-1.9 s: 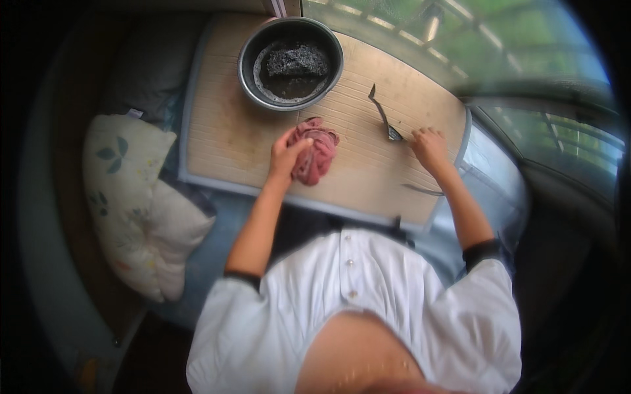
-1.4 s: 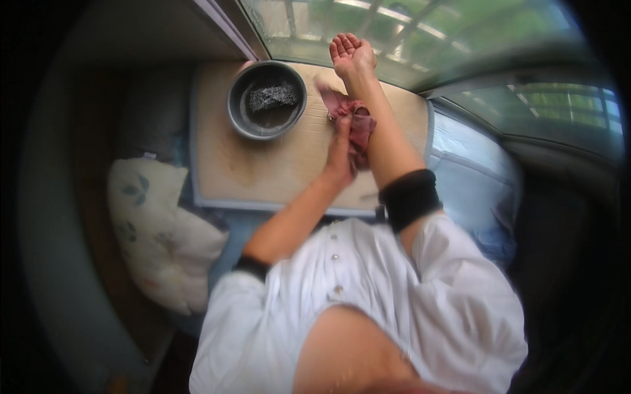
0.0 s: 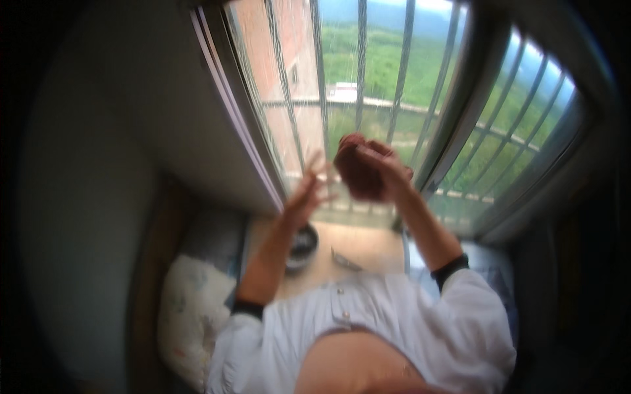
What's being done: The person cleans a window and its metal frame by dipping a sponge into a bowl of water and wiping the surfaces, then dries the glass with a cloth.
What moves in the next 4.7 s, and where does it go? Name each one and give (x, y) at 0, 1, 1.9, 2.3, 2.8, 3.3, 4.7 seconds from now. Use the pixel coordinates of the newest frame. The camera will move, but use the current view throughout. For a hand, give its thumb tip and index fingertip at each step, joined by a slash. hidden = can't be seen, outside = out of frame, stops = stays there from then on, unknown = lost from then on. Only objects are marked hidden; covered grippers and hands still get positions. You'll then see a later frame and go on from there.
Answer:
red cloth: (361, 169) (205, 18) (303, 0) outside (490, 40) (485, 66) (490, 54)
left hand: (312, 171)/(316, 154) (255, 82)/(238, 64) (243, 87)/(230, 68) (238, 88)/(226, 70) (234, 90)/(222, 72) (234, 87)/(222, 68) (490, 25)/(492, 18)
right hand: (363, 148)/(362, 147) (195, 26)/(185, 25) (298, 2)/outside outside (492, 20)/(491, 14) (495, 48)/(497, 41) (488, 20)/(497, 16)

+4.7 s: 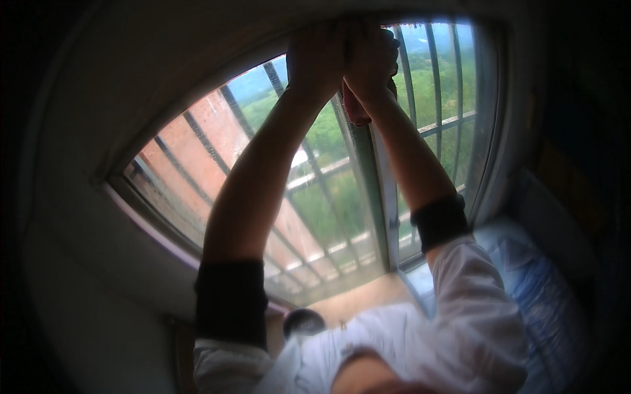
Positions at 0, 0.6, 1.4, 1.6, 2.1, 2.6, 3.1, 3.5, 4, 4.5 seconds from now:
red cloth: (363, 71) (322, 85) (345, 64) (301, 74) (242, 101) (164, 145) (152, 166) (156, 169) (165, 175) (166, 170)
left hand: (344, 41)/(342, 32) (282, 74)/(287, 54) (188, 166)/(174, 148) (159, 215)/(140, 210) (175, 217)/(159, 214) (179, 212)/(158, 206) stops
right hand: (340, 37)/(347, 25) (296, 59)/(294, 49) (314, 43)/(328, 22) (280, 54)/(289, 36) (212, 94)/(214, 74) (145, 152)/(138, 143) (126, 170)/(123, 164) (131, 177)/(121, 167) (133, 175)/(125, 161) (146, 156)/(140, 147)

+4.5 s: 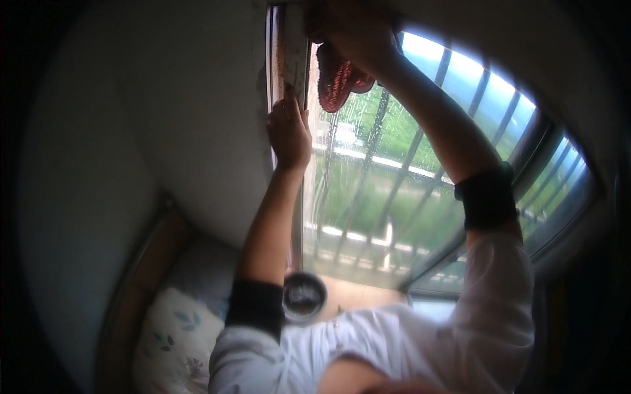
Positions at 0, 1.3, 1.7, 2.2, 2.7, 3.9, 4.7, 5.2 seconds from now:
red cloth: (340, 61) (537, 151) (522, 159) (461, 240) (529, 156) (471, 108) (322, 87) (331, 202)
left hand: (304, 110)/(289, 87) (278, 110)/(266, 92) (272, 109)/(260, 92) (271, 110)/(258, 92) (273, 111)/(263, 91) (292, 113)/(281, 93) (268, 134)/(257, 111) (240, 201)/(230, 181)
right hand: (333, 30)/(334, 16) (553, 122)/(558, 120) (535, 139)/(550, 141) (461, 232)/(486, 228) (533, 123)/(554, 125) (455, 73)/(468, 75) (286, 104)/(278, 91) (323, 215)/(308, 202)

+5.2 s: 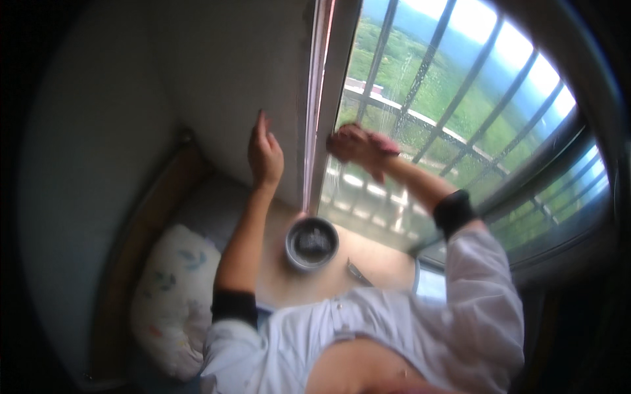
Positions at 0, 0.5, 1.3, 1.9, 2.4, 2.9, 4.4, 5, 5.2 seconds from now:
red cloth: (361, 148) (372, 115) (377, 16) (535, 99) (364, 24) (385, 39) (547, 125) (469, 209) (519, 152)
left hand: (268, 132)/(261, 110) (294, 133)/(286, 108) (378, 13)/outside (545, 120)/(556, 105) (394, 49)/(386, 28) (399, 53)/(397, 28) (561, 130)/(576, 114) (473, 220)/(480, 200) (527, 170)/(535, 147)
right hand: (350, 160)/(337, 144) (371, 124)/(355, 103) (553, 126)/(566, 122) (566, 147)/(580, 141) (565, 147)/(578, 141) (565, 148)/(579, 143) (576, 157)/(585, 146) stops

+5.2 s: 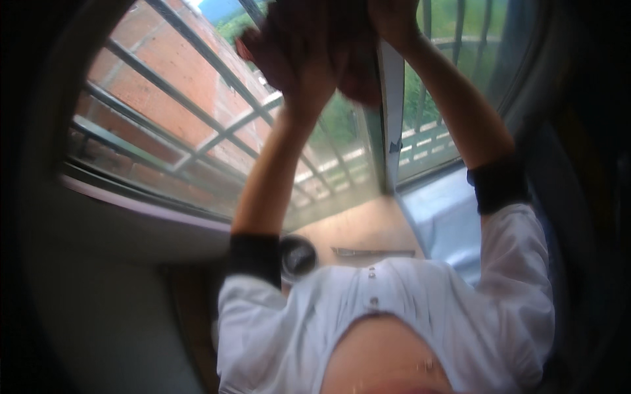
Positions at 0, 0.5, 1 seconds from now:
red cloth: (314, 47) (370, 143) (324, 11)
left hand: (351, 48)/(326, 15) (377, 149)/(375, 128) (343, 16)/outside
right hand: outside outside (411, 10)/outside

